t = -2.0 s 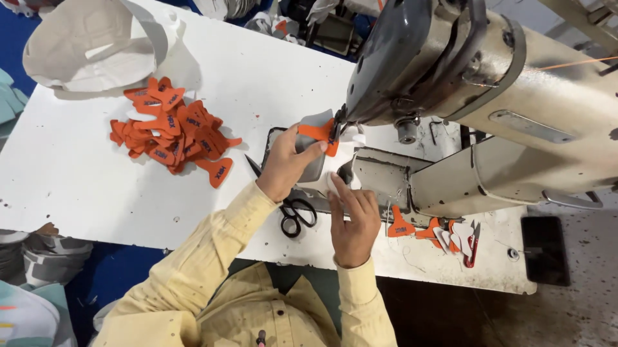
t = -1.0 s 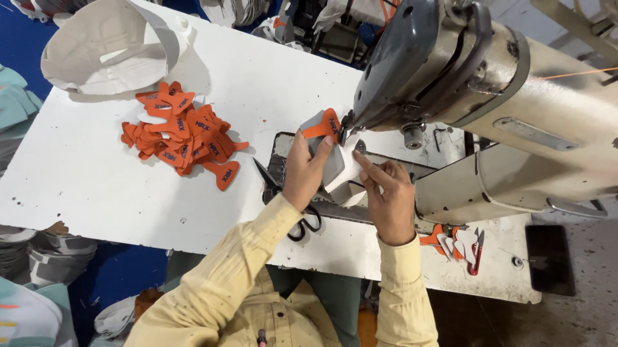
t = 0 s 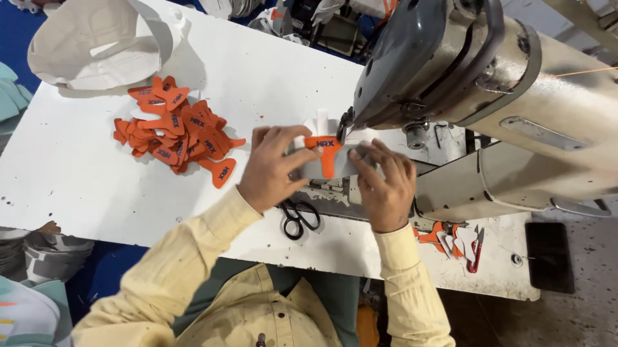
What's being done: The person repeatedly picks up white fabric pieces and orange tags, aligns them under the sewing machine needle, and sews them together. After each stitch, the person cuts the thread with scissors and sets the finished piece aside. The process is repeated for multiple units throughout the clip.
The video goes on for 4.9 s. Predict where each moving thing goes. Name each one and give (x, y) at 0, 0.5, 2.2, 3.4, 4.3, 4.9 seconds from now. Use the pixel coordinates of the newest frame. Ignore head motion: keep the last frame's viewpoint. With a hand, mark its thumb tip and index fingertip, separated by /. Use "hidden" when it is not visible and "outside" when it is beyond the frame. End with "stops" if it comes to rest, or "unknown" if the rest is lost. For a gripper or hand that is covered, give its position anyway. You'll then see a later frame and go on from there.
white and grey shoe upper with orange tag: (328, 159) (336, 152) (327, 116) stops
white and grey shoe upper: (99, 46) (99, 46) (119, 67) (289, 188) (288, 197) (283, 193)
left hand: (308, 182)/(318, 157) (337, 185)/(338, 158) (89, 102)/(65, 103) (318, 212)/(307, 187) (308, 212)/(299, 212) (308, 211)/(297, 214)
right hand: (365, 167)/(352, 152) (375, 143)/(361, 133) (437, 243)/(439, 230) (333, 224)/(338, 203) (339, 215)/(333, 200) (340, 213)/(330, 200)

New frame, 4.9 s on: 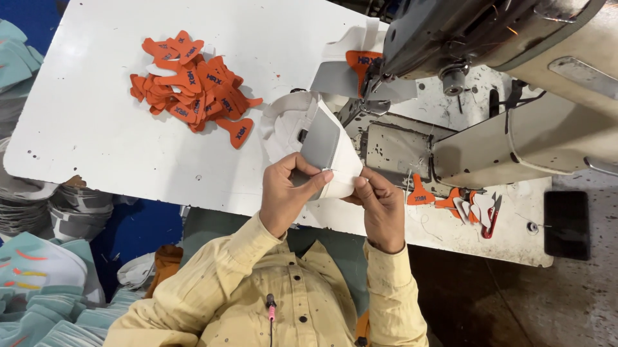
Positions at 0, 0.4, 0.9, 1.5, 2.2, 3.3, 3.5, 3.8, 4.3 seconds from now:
orange HRX tag: (238, 130) (238, 130) (238, 130) (232, 142) (207, 158) (324, 177) (327, 172) stops
left hand: (329, 175)/(318, 179) (327, 175)/(310, 170) (326, 170)/(308, 178) (239, 155)/(229, 139) (195, 159)/(200, 154) (317, 177)/(317, 167) (321, 171)/(322, 164) stops
right hand: (360, 179)/(349, 167) (362, 180)/(352, 168) (362, 184)/(350, 170) (353, 182)/(357, 171) (355, 181)/(356, 169) (351, 174)/(352, 164) stops

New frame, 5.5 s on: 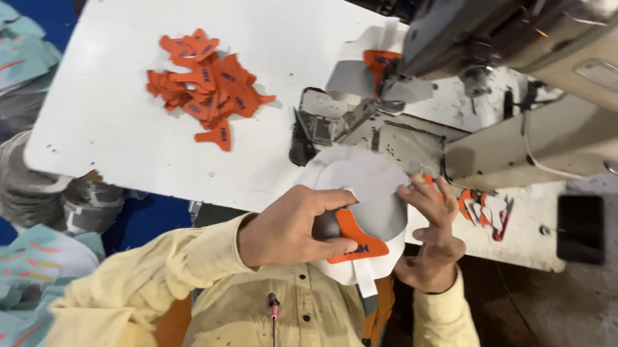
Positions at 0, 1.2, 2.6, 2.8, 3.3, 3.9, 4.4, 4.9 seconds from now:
white and grey shoe upper: (355, 207) (365, 135) (379, 113) (377, 113) (350, 116) (349, 115) (359, 117) (363, 112)
orange HRX tag: (355, 243) (361, 129) (355, 98) (354, 95) (353, 88) (352, 90) (354, 111) (359, 94)
left hand: (352, 248)/(354, 210) (360, 130)/(359, 89) (353, 89)/(387, 73) (354, 88)/(392, 63) (349, 90)/(353, 64) (349, 94)/(346, 61) (356, 122)/(335, 101) (367, 103)/(344, 90)
right hand: (381, 242)/(416, 226) (406, 153)/(376, 113) (369, 146)/(371, 109) (370, 142)/(371, 107) (401, 124)/(387, 100) (404, 124)/(388, 97) (394, 90)/(391, 80) (385, 76)/(382, 61)

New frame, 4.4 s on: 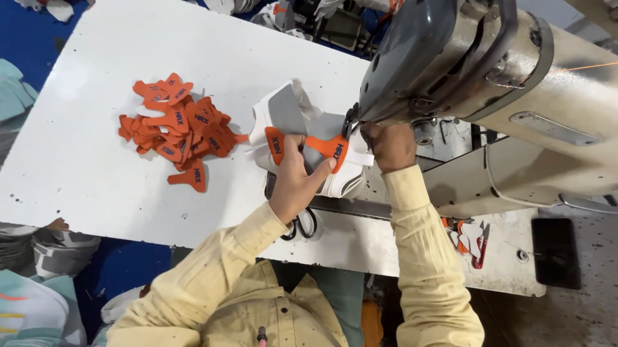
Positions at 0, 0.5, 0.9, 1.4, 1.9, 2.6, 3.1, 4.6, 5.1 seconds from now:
white and grey shoe upper with orange tag: (280, 123) (280, 123) (280, 123) (278, 140) (267, 131) hidden hidden hidden hidden
orange HRX tag: (332, 150) (336, 134) (333, 137) (339, 148) (339, 148) (338, 137) (332, 125) (333, 145) (337, 149)
black scissors: (301, 222) (301, 222) (298, 231) (288, 240) (302, 202) (306, 214) stops
left hand: (334, 163)/(312, 142) (343, 145)/(321, 131) (339, 148)/(313, 134) (276, 162)/(260, 147) (251, 146)/(244, 136) (340, 148)/(335, 134) (338, 135)/(331, 126) (321, 161)/(318, 156) (330, 184)/(335, 160)
right hand: (371, 127)/(368, 119) (362, 114)/(358, 101) (307, 232)/(310, 216) (294, 252)/(298, 242) (294, 212)/(307, 209) (341, 194)/(348, 174) (347, 183)/(350, 162) (365, 175)/(371, 147) (380, 154)/(367, 145)

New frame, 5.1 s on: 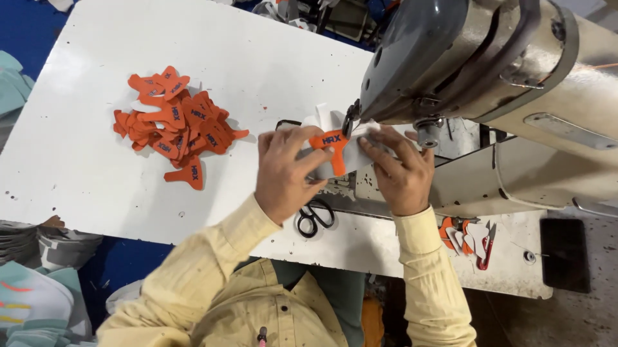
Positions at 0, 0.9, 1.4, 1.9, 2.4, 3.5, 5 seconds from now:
white and grey shoe upper: (338, 149) (350, 131) (341, 118) (330, 122) stops
orange HRX tag: (332, 147) (342, 131) (336, 111) (356, 106) stops
large stack of grey and white shoe uppers: hidden hidden hidden hidden (152, 275) (121, 205) outside
left hand: (325, 182)/(329, 158) (322, 152)/(327, 139) (319, 145)/(327, 130) (151, 192)/(144, 178) (179, 284)/(176, 287) (192, 213)/(143, 185) (47, 139)/outside
right hand: (376, 152)/(362, 142) (382, 147)/(374, 140) (504, 210)/(539, 210) (415, 233)/(423, 215) (237, 229)/(209, 227) unknown

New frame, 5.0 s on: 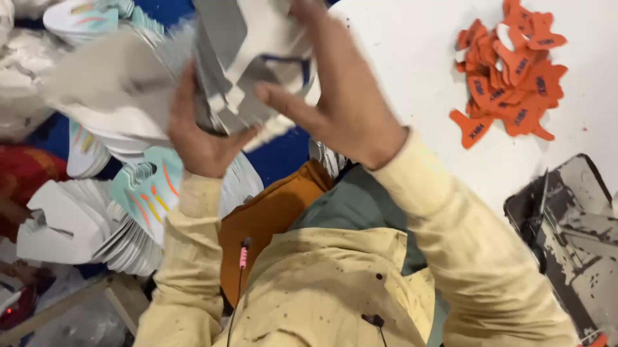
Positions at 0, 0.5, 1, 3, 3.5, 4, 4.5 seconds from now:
large stack of grey and white shoe uppers: (198, 77) (259, 67) (266, 86) (364, 158) stops
small stack of grey and white shoe uppers: (330, 159) (330, 159) (330, 159) (207, 206) (161, 196) (175, 193) (207, 190)
left hand: (263, 124)/(194, 67) (301, 104)/(257, 72) (291, 127)/(278, 104) (217, 230)/(196, 232) (208, 156)/(169, 181) (203, 189)/(184, 187) (239, 217)/(214, 201)
right hand: (270, 95)/(297, 20) (358, 48)/(420, 30) (380, 71)/(407, 28) (308, 265)/(294, 263) unknown

